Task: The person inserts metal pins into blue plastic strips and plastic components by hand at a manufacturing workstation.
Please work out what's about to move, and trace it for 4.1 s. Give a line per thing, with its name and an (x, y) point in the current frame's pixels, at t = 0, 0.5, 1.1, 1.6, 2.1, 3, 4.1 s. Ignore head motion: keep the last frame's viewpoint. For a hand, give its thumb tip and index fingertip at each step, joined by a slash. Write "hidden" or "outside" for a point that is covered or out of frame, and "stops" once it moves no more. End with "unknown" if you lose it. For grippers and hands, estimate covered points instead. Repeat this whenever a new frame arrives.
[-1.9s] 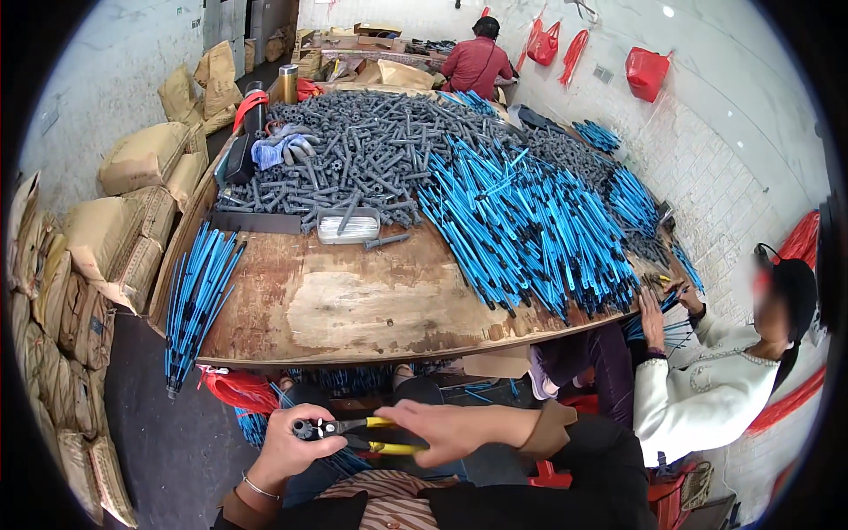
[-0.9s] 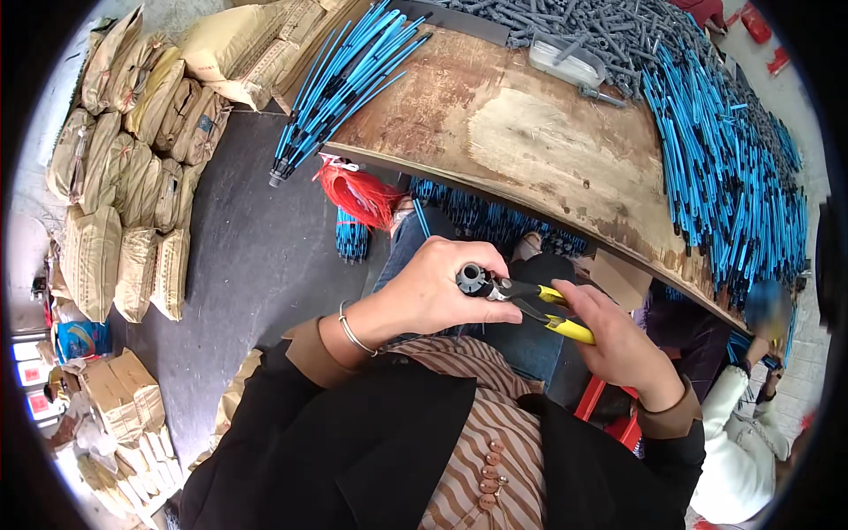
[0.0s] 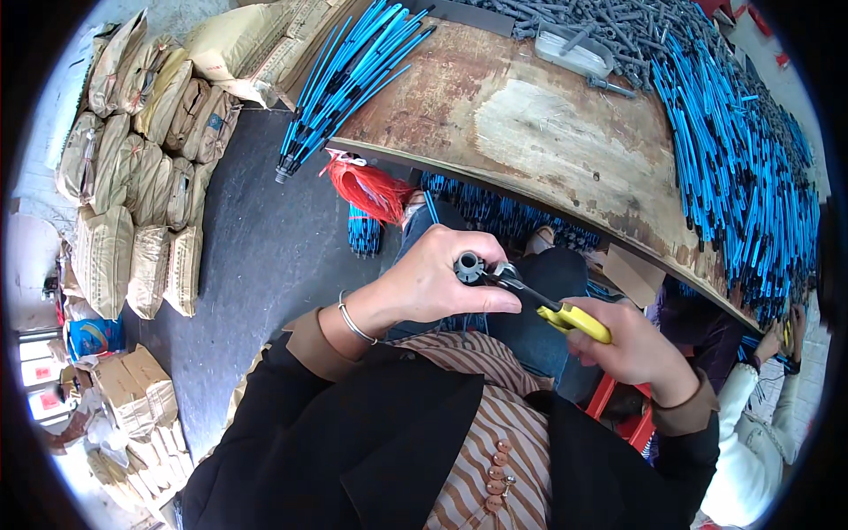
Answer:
yellow-handled pliers: (546, 305) (587, 277) (570, 267) (561, 339) (563, 340) (564, 308) (561, 320)
bundle of blue plastic ribs: (466, 276) (486, 267) (481, 267) (499, 291) (502, 293) (500, 285) (484, 284)
left hand: (508, 306)/(498, 277) (523, 294)/(534, 221) (511, 297)/(523, 231) (522, 332)/(541, 286) (521, 334)/(536, 293) (524, 327)/(530, 287) (512, 320)/(516, 287)
right hand: (572, 341)/(560, 306) (565, 330)/(569, 282) (595, 278)/(582, 254) (583, 380)/(554, 328) (582, 384)/(559, 340) (593, 346)/(583, 281) (575, 358)/(573, 319)

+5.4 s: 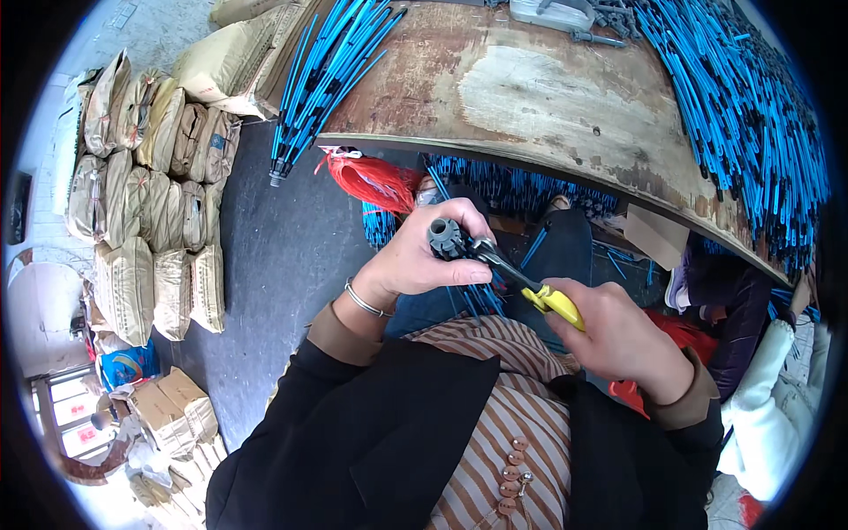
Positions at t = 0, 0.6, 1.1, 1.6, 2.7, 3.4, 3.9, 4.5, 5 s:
yellow-handled pliers: (533, 288) (617, 114) (626, 127) stops
bundle of blue plastic ribs: (461, 262) (414, 243) (528, 265) (533, 277) (488, 297) (491, 285) (477, 281) (465, 278) (470, 279)
left hand: (486, 281)/(475, 238) (356, 197)/(373, 150) (379, 186)/(399, 194) (488, 287)/(495, 214) (486, 306)/(500, 286) (500, 282)/(502, 271) (482, 293)/(494, 273) (452, 290)/(465, 268) (464, 288)/(475, 261)
right hand: (552, 320)/(547, 295) (633, 145)/(646, 122) (582, 288)/(632, 203) (527, 294)/(547, 253) (498, 312)/(498, 284) (497, 291)/(502, 276) (556, 304)/(566, 254) (615, 325)/(610, 306) (518, 319)/(538, 228)

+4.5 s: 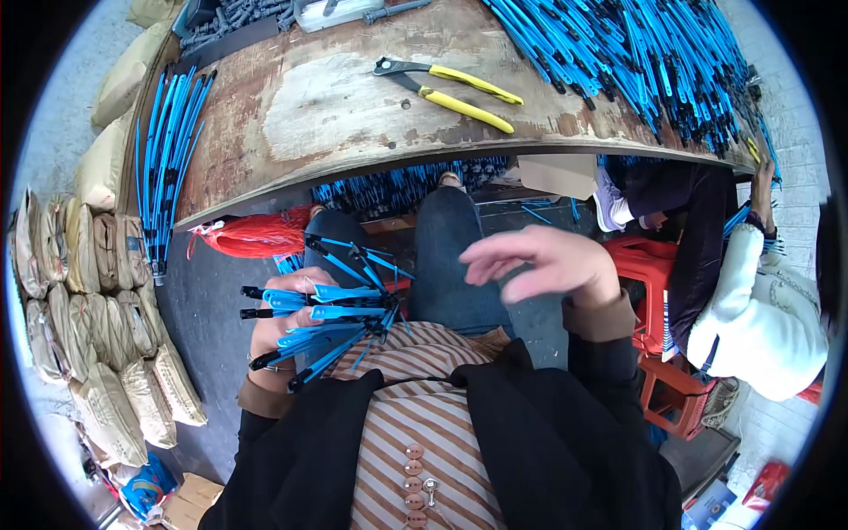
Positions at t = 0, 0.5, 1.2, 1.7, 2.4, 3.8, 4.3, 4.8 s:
bundle of blue plastic ribs: (331, 307) (331, 308) (359, 288) (354, 286) (429, 247) (339, 303) (330, 308) (341, 299)
grey notched plastic tube: (398, 9) (398, 9) (398, 9) (398, 9) hidden (325, 273) (322, 289) (329, 281)
left hand: (321, 324)/(330, 297) (328, 319)/(329, 289) (358, 292)/(362, 281) (355, 288)/(354, 276) (416, 13)/outside (314, 285)/(317, 248) (302, 299)/(313, 269) (317, 295)/(321, 269)
right hand: (506, 297)/(494, 278) (411, 323)/(387, 229) (375, 319)/(376, 300) (360, 292)/(365, 274) (425, 264)/(433, 250) (351, 315)/(337, 294) (342, 315)/(339, 288) (354, 310)/(356, 278)

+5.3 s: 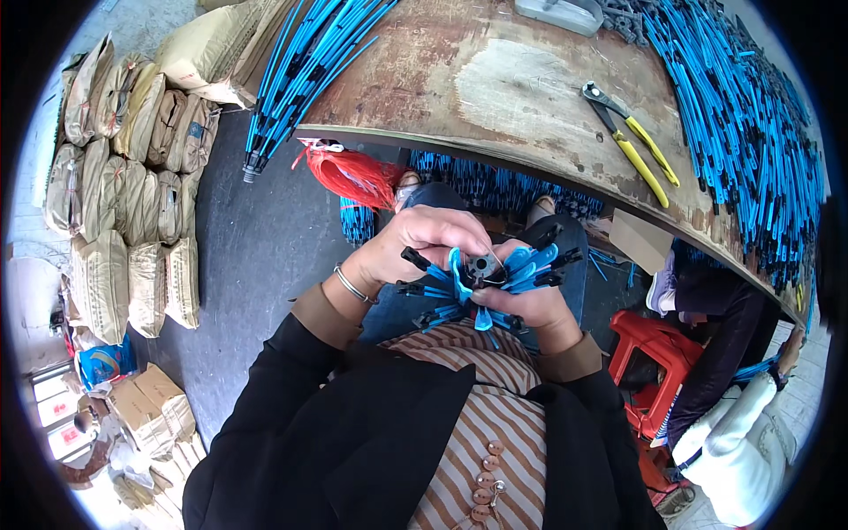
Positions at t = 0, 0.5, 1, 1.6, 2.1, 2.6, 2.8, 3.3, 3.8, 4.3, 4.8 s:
bundle of blue plastic ribs: (480, 285) (483, 265) (463, 236) (455, 247) (502, 283) (503, 289) (521, 306) (518, 307) (517, 319) (511, 322) (515, 275)
grey notched plastic tube: (482, 266) (490, 249) hidden hidden hidden hidden (533, 290) (527, 289) (529, 303) (518, 313) (527, 268)
left hand: (463, 273)/(483, 252) (448, 267)/(484, 237) (469, 255)/(470, 222) (453, 251)/(447, 214) (496, 287)/(505, 256) (516, 294)/(521, 271) (517, 298)/(528, 274) (509, 307)/(525, 276) (508, 316)/(530, 284) (506, 322)/(545, 261) (486, 274)/(489, 209)
right hand: (471, 297)/(482, 274) (474, 283)/(494, 257) (471, 265)/(486, 238) (467, 283)/(480, 248) (517, 285)/(517, 284) (525, 306)/(529, 286) (528, 311)/(537, 289) (519, 319)/(527, 288) (525, 332)/(524, 290) (517, 332)/(485, 280) (503, 300)/(506, 232)

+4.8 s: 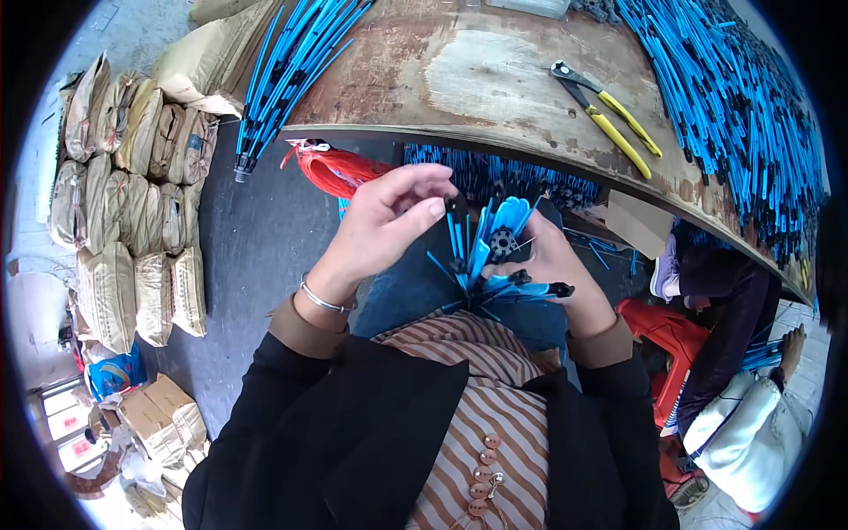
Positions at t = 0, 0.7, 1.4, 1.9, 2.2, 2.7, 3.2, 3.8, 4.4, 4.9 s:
yellow-handled pliers: (604, 111) (604, 111) (604, 111) (604, 111) (604, 111) (604, 111) (604, 111) (600, 105) (585, 283) (566, 272)
bundle of blue plastic ribs: (497, 254) (474, 262) (460, 256) (440, 254) (462, 261) (460, 264) (475, 255) (480, 243) (479, 264) (483, 267)
grey notched plastic tube: (502, 242) (474, 258) (464, 256) (448, 250) (465, 259) (459, 261) (472, 251) (470, 242) (473, 260) (477, 263)
left hand: (461, 251)/(462, 189) (486, 279)/(461, 249) (479, 278)/(471, 240) (466, 272)/(458, 240) (476, 273)/(466, 244) (474, 279)/(470, 253) (487, 273)/(487, 240) (488, 256)/(484, 232) (493, 280)/(494, 256) (495, 291)/(501, 260)
right hand: (485, 280)/(486, 213) (474, 281)/(481, 233) (470, 277)/(485, 229) (474, 269)/(500, 241) (490, 276)/(505, 263) (479, 277)/(482, 258) (490, 270)/(488, 257) (625, 123)/(630, 97) (561, 307)/(575, 246) (572, 272)/(551, 268)

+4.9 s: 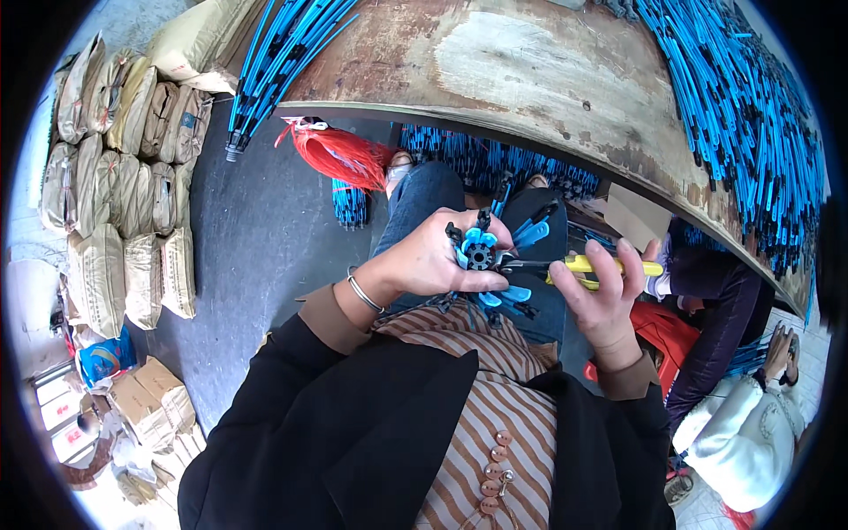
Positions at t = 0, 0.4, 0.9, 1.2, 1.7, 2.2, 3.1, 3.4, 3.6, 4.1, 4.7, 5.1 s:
yellow-handled pliers: (570, 269) (537, 270) (519, 319) (532, 314) (531, 317) (530, 298) (524, 300) (535, 296) (530, 292) (552, 304) (667, 172) (615, 93)
bundle of blue plastic ribs: (486, 260) (470, 252) (473, 274) (474, 263) (475, 272) (470, 263) (470, 266) (471, 265) (465, 259) (492, 266) (353, 94) (365, 33)
grey notched plastic tube: (480, 256) (464, 249) (464, 267) (467, 260) (466, 267) (461, 261) (461, 262) (461, 263) (457, 255) (487, 260) hidden hidden
left hand: (498, 286)/(505, 253) (492, 278)/(498, 237) (475, 311)/(499, 278) (479, 298)/(496, 264) (480, 304)/(496, 272) (477, 299)/(498, 263) (480, 299)/(488, 270) (486, 297)/(493, 269) (481, 285)/(486, 257) (499, 298)/(498, 269) outside/(402, 5) outside
right hand: (576, 269)/(557, 265) (554, 288)/(542, 260) (529, 363)/(508, 320) (556, 360)/(527, 322) (552, 363)/(521, 315) (552, 332)/(539, 281) (541, 326)/(529, 288) (560, 318)/(549, 286) (549, 319)/(539, 295) (563, 327)/(556, 306) (653, 211)/(666, 171) (619, 134)/(644, 98)

